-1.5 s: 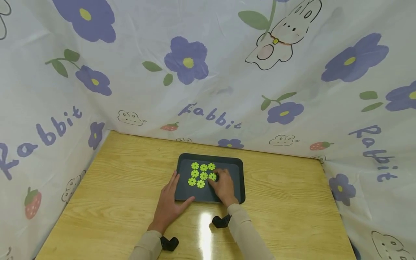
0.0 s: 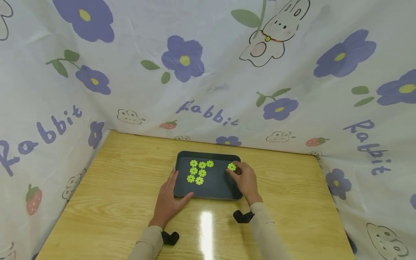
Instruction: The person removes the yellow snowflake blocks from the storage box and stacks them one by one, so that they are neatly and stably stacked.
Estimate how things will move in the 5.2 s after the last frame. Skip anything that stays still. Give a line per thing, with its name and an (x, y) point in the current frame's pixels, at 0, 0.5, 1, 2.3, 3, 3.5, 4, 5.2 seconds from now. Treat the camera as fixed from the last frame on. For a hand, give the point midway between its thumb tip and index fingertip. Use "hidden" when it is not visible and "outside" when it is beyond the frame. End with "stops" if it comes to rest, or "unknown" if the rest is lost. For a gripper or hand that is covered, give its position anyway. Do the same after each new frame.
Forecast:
yellow snowflake block: (231, 167) (254, 176) (253, 179) hidden (252, 180) stops
yellow snowflake block: (210, 164) (210, 164) (210, 164) (210, 164) (209, 164) (211, 165) (214, 168) (250, 168)
right hand: (223, 166) (246, 174) (244, 177) (225, 159) (202, 165) (203, 165) (207, 169) (242, 167)

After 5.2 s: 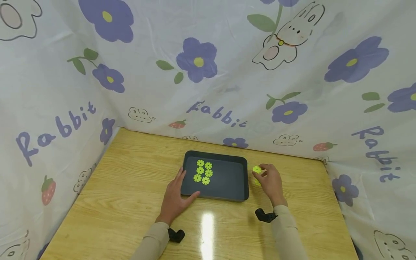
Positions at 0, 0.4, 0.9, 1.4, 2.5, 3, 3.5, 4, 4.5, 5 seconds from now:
yellow snowflake block: (257, 170) (263, 179) (260, 181) stops
right hand: (249, 169) (255, 178) (253, 180) (252, 180) (227, 159) (200, 178) (199, 179) (200, 180) (202, 181) (203, 182)

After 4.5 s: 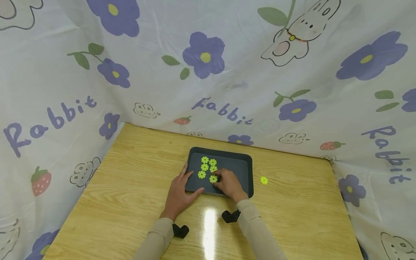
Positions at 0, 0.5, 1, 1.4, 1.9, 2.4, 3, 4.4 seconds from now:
yellow snowflake block: (213, 179) (215, 180) (217, 181) (222, 178) (259, 171) (265, 179) (264, 179) hidden
right hand: (206, 178) (208, 179) (209, 179) (216, 178) (251, 172) (259, 178) (257, 178) (240, 160)

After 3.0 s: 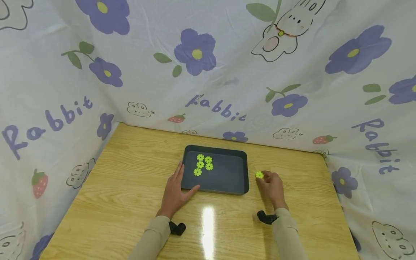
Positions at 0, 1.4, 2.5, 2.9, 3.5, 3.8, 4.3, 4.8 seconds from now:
yellow snowflake block: (209, 167) (209, 167) (209, 167) (209, 166) (209, 166) (208, 167) (210, 171) (219, 172)
right hand: (253, 174) (234, 157) (203, 166) (203, 166) (202, 166) (202, 167) (203, 171) (213, 172)

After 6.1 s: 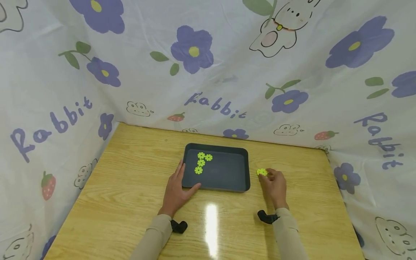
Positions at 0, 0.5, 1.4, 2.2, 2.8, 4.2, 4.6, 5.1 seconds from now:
yellow snowflake block: (198, 170) (198, 170) (198, 170) (198, 170) (198, 170) (201, 171) (202, 171) (210, 168)
right hand: (256, 171) (253, 171) (253, 166) (214, 157) (193, 169) (195, 170) (196, 171) (204, 168)

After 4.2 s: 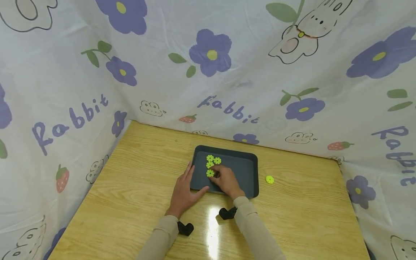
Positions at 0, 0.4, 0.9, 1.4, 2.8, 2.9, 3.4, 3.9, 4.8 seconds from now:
yellow snowflake block: (210, 173) (211, 174) (219, 171) (240, 169) (270, 177) stops
right hand: (203, 172) (204, 173) (213, 170) (232, 169) (263, 176) (263, 177) (263, 176) (264, 169) (225, 158)

